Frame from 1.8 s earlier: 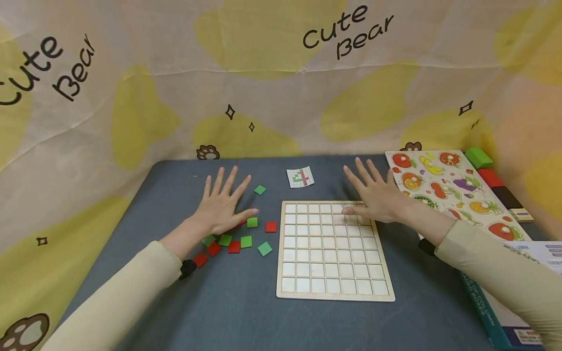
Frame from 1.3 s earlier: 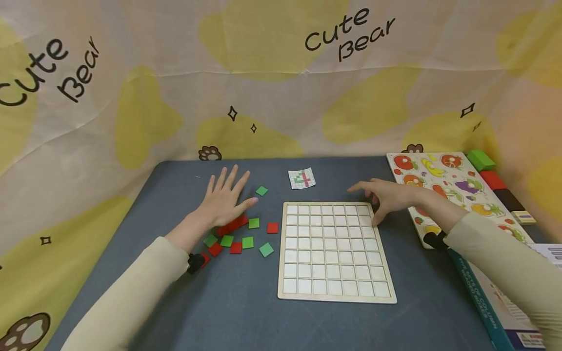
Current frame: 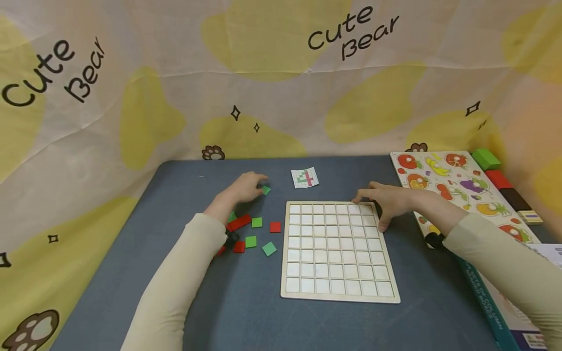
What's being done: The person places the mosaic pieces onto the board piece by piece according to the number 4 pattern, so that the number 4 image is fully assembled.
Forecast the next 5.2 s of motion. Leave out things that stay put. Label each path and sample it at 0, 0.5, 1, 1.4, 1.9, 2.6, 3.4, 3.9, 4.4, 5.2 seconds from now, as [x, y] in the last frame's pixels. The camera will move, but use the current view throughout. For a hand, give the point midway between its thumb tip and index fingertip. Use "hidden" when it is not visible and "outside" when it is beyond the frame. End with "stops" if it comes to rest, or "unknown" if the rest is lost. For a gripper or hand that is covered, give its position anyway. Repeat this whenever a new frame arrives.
green square tile: [265, 190] [266, 195] [317, 193] [345, 206] stops
green square tile: [232, 217] [232, 217] [232, 217] [232, 217] [232, 217] [232, 217] [231, 217] [249, 197] [318, 210] [331, 220]
left hand: [263, 186] [264, 196] [314, 192] [341, 203] [341, 209] [275, 198] [227, 218] [245, 197] [312, 209] [326, 215]

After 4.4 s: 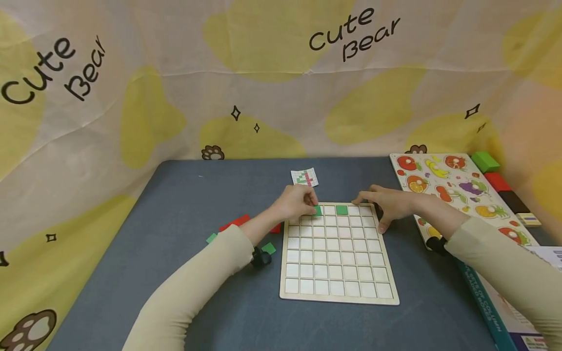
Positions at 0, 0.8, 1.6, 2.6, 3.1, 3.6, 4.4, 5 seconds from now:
green square tile: [318, 211] [331, 220] stops
lime green square tile: [257, 222] [257, 222] [257, 222] [260, 221] [269, 217] [303, 214] [319, 231] [319, 231]
left hand: [312, 209] [325, 216] [256, 222] [256, 223] [267, 216] [302, 211] [317, 229] [275, 234]

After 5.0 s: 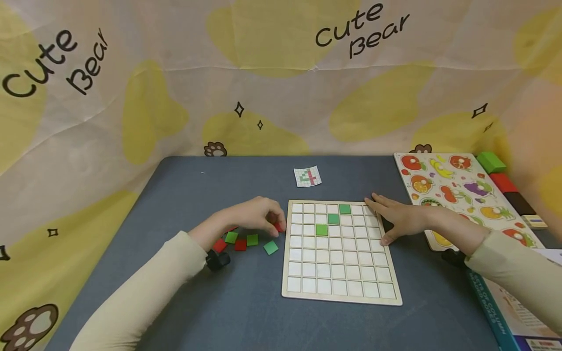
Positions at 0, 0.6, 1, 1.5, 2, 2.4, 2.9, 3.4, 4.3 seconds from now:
lime green square tile: [252, 240] [254, 239] [263, 232] [304, 235] [310, 241] stops
left hand: [278, 233] [253, 242] [263, 235] [303, 231] [309, 240] [309, 245] [279, 209] [256, 203] [232, 239]

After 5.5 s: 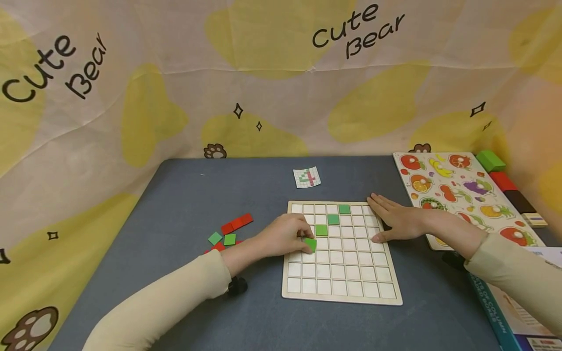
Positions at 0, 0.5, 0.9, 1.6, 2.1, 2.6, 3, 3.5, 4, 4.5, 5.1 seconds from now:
green square tile: [270, 249] [270, 249] [270, 249] [271, 245] [306, 255] stops
lime green square tile: [230, 239] [230, 239] [230, 239] [230, 239] [230, 239] [230, 239] [230, 239] [229, 239] [233, 228] [286, 246] [323, 254]
left hand: [310, 247] [308, 244] [273, 234] [270, 249] [305, 253] [305, 257] [258, 231] [228, 239] [233, 234] [286, 245] [323, 253]

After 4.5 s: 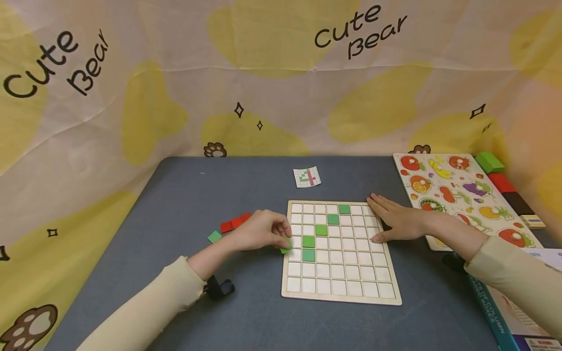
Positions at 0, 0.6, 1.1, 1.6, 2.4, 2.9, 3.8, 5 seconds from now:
lime green square tile: [286, 245] [323, 254] stops
green square tile: [214, 237] [214, 237] [214, 237] [214, 237] [214, 237] [213, 235] [335, 251] [336, 256]
left hand: [286, 244] [323, 252] [321, 259] [251, 225] [211, 238] [210, 234] [331, 248] [280, 223]

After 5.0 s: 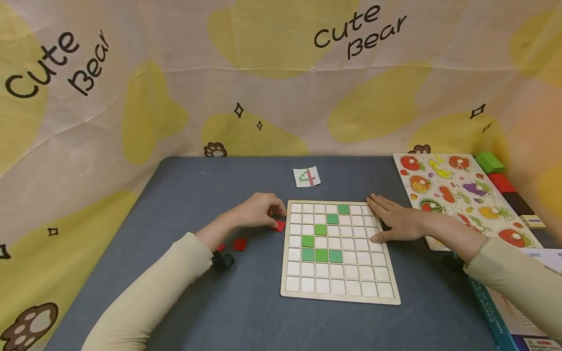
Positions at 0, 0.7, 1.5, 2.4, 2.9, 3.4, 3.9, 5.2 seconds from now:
red square tile: [279, 226] [280, 223] [346, 219] stops
red square tile: [246, 217] [246, 217] [246, 217] [246, 217] [248, 217] [247, 215] [295, 193] [347, 231]
left hand: [280, 223] [276, 222] [343, 216] [282, 207] [245, 218] [245, 214] [294, 193] [325, 208]

